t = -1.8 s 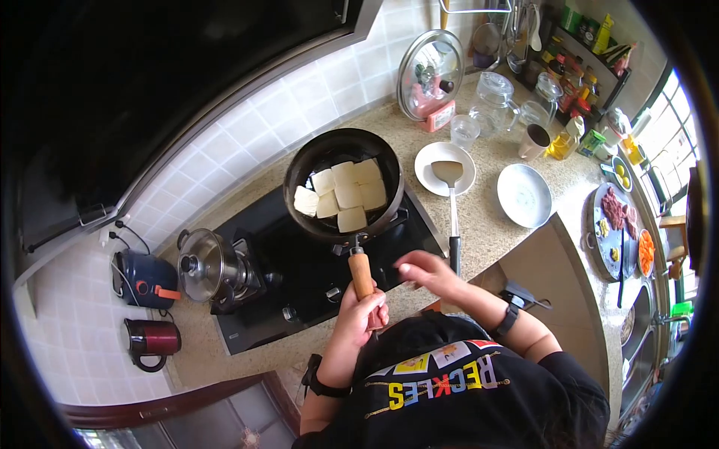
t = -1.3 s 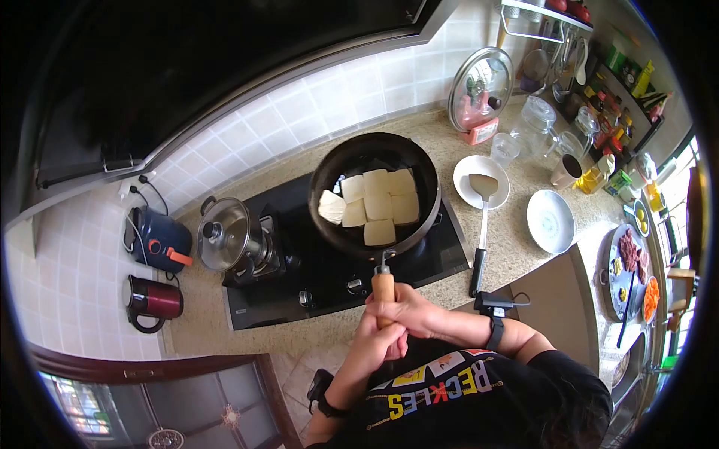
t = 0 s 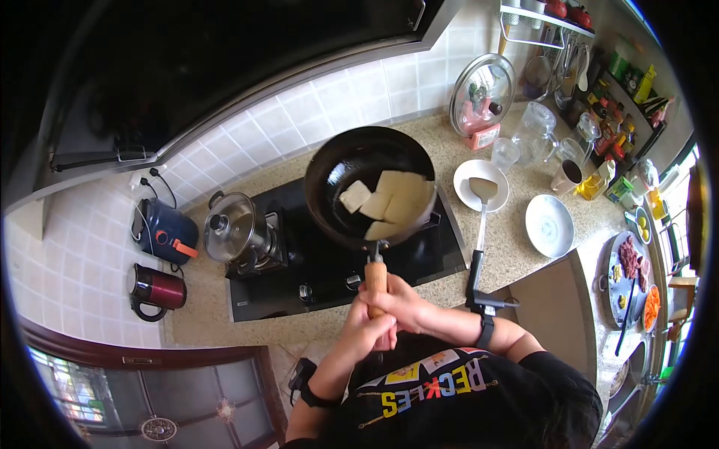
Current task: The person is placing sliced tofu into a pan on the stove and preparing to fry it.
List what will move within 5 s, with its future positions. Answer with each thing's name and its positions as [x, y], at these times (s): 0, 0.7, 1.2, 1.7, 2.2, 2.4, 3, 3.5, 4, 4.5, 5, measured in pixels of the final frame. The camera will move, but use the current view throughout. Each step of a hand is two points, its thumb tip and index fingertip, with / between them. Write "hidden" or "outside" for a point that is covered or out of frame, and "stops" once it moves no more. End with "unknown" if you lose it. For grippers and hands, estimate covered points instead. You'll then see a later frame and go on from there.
black frying pan with wooden handle: [370, 189] [363, 194] [388, 202] [380, 183] [380, 190] [385, 184] [385, 174] [385, 177] [388, 180] [370, 170] [377, 190]
left hand: [391, 313]/[387, 291] [381, 319]/[379, 297] [388, 331]/[389, 315] [388, 301]/[391, 285] [389, 309]/[390, 292] [393, 298]/[393, 283] [393, 286]/[393, 272] [395, 293]/[396, 276] [393, 297]/[391, 280] [396, 280]/[394, 265] [396, 308]/[395, 293]
right hand: [364, 289]/[362, 289] [356, 296]/[354, 291] [364, 308]/[364, 301] [366, 276]/[367, 273] [364, 287]/[364, 281] [369, 276]/[368, 272] [370, 265]/[372, 262] [373, 270]/[375, 267] [365, 280]/[368, 272] [368, 261]/[369, 260] [370, 288]/[369, 286]

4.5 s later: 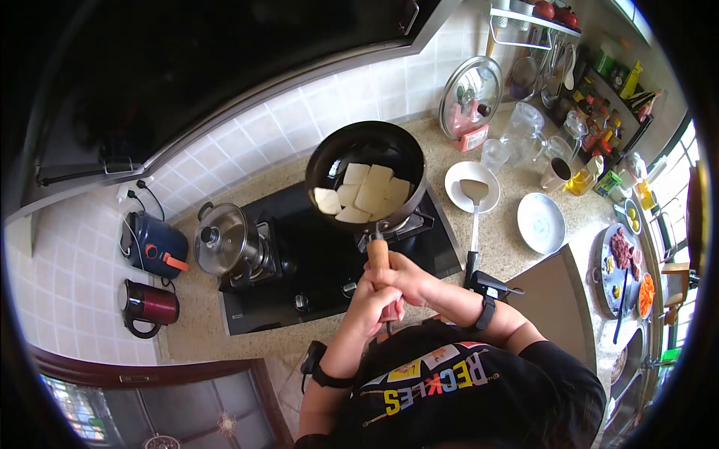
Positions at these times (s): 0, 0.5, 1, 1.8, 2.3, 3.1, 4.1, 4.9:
black frying pan with wooden handle: [366, 177] [374, 197] [388, 196] [381, 183] [380, 185] [380, 187] [379, 192] [390, 182]
left hand: [398, 286]/[395, 272] [400, 315]/[398, 299] [407, 310]/[405, 291] [395, 297]/[393, 278] [405, 300]/[402, 281] [410, 304]/[403, 286] [408, 310]/[400, 291] [403, 288]/[398, 268]
right hand: [369, 269]/[369, 268] [373, 296]/[370, 294] [381, 292]/[378, 287] [371, 277]/[371, 272] [378, 280]/[379, 275] [382, 286]/[382, 280] [381, 299]/[381, 292] [380, 268]/[375, 270]

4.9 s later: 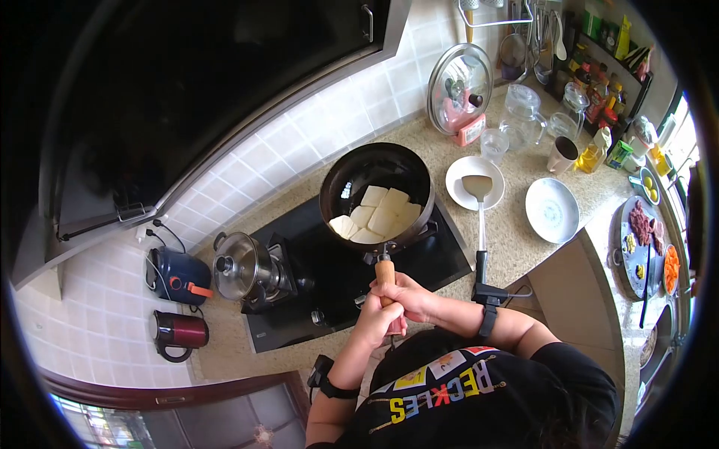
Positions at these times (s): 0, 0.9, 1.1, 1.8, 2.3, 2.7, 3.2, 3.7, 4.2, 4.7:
black frying pan with wooden handle: [376, 198] [390, 191] [385, 196] [379, 200] [377, 202] stops
left hand: [400, 301]/[395, 281] [409, 292]/[405, 278] [409, 300]/[404, 284] [411, 303]/[404, 286] [412, 309]/[403, 288] [411, 309]/[404, 290] [411, 307]/[403, 288] [411, 309]/[404, 291] [412, 308]/[403, 289] [412, 311]/[406, 296]
right hand: [375, 284]/[373, 285] [384, 271]/[380, 278] [384, 279]/[382, 284] [385, 286]/[384, 285] [385, 295]/[385, 289] stops

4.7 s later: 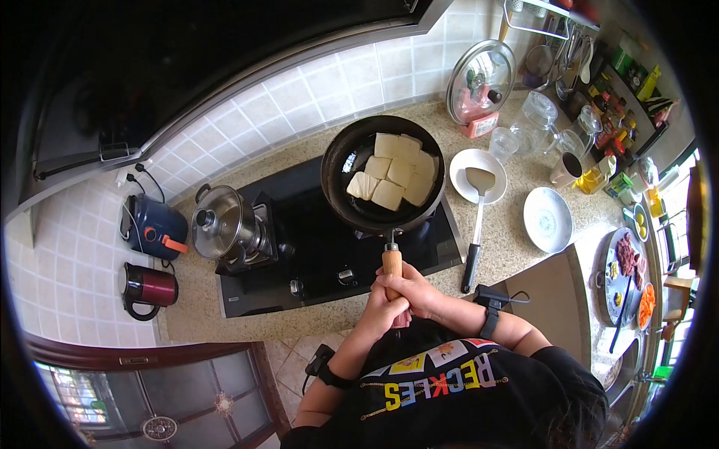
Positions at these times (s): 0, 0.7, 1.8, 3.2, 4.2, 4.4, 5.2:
black frying pan with wooden handle: [383, 175] [384, 176] [354, 186] [371, 178] [376, 172] stops
left hand: [406, 295]/[401, 278] [404, 294]/[400, 277] [385, 318]/[376, 289] [383, 298]/[381, 271] [390, 297]/[384, 266] [393, 299]/[387, 269] [395, 299]/[390, 282]
right hand: [380, 276]/[379, 269] [375, 277]/[376, 270] [354, 301]/[353, 294] [359, 275]/[359, 270] [368, 273]/[368, 266] [369, 277]/[369, 269] [368, 280]/[369, 274]

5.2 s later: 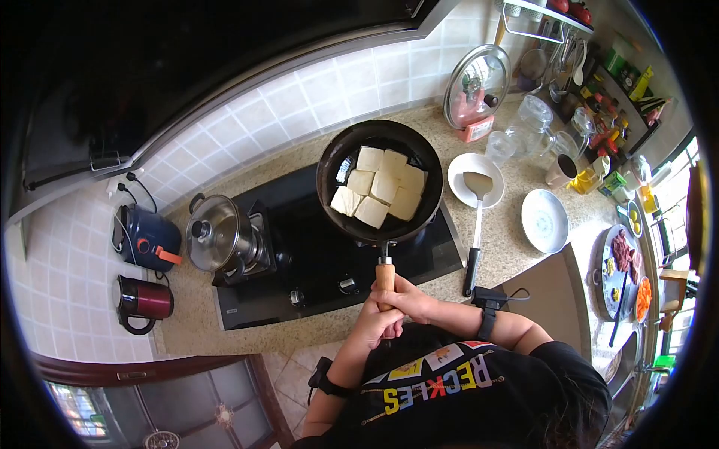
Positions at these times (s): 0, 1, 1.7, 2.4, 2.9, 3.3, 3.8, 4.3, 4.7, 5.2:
left hand: [401, 307]/[396, 290] [400, 308]/[393, 283] [400, 309]/[395, 286] [399, 308]/[393, 286] [399, 306]/[394, 280] [397, 291]/[393, 276] stops

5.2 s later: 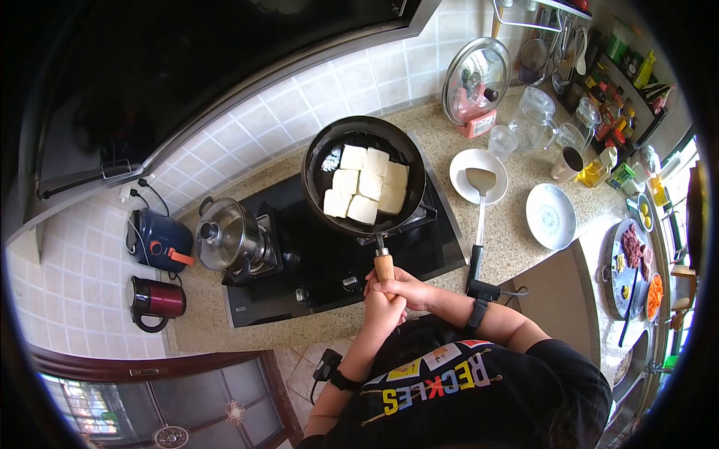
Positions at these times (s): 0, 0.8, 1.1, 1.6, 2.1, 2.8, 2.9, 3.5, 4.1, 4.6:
black frying pan with wooden handle: [363, 176] [348, 188] [381, 164] [349, 172] [359, 213] [369, 195] [377, 186] [395, 174] [389, 194] [384, 184]
left hand: [398, 289]/[390, 277] [394, 300]/[385, 276] [408, 294]/[402, 265] [386, 289]/[383, 265] [386, 334]/[379, 303] [394, 314]/[388, 286] [396, 307]/[391, 279] [406, 301]/[402, 272] [393, 313]/[391, 286] [389, 307]/[388, 279]
right hand: [377, 283]/[369, 276] [365, 292]/[362, 284] [379, 281]/[380, 273] [359, 272]/[356, 264] [360, 315]/[358, 305] [368, 297]/[366, 287] [371, 288]/[369, 279] [383, 279]/[379, 272] [369, 293]/[368, 284] [368, 287]/[368, 278]

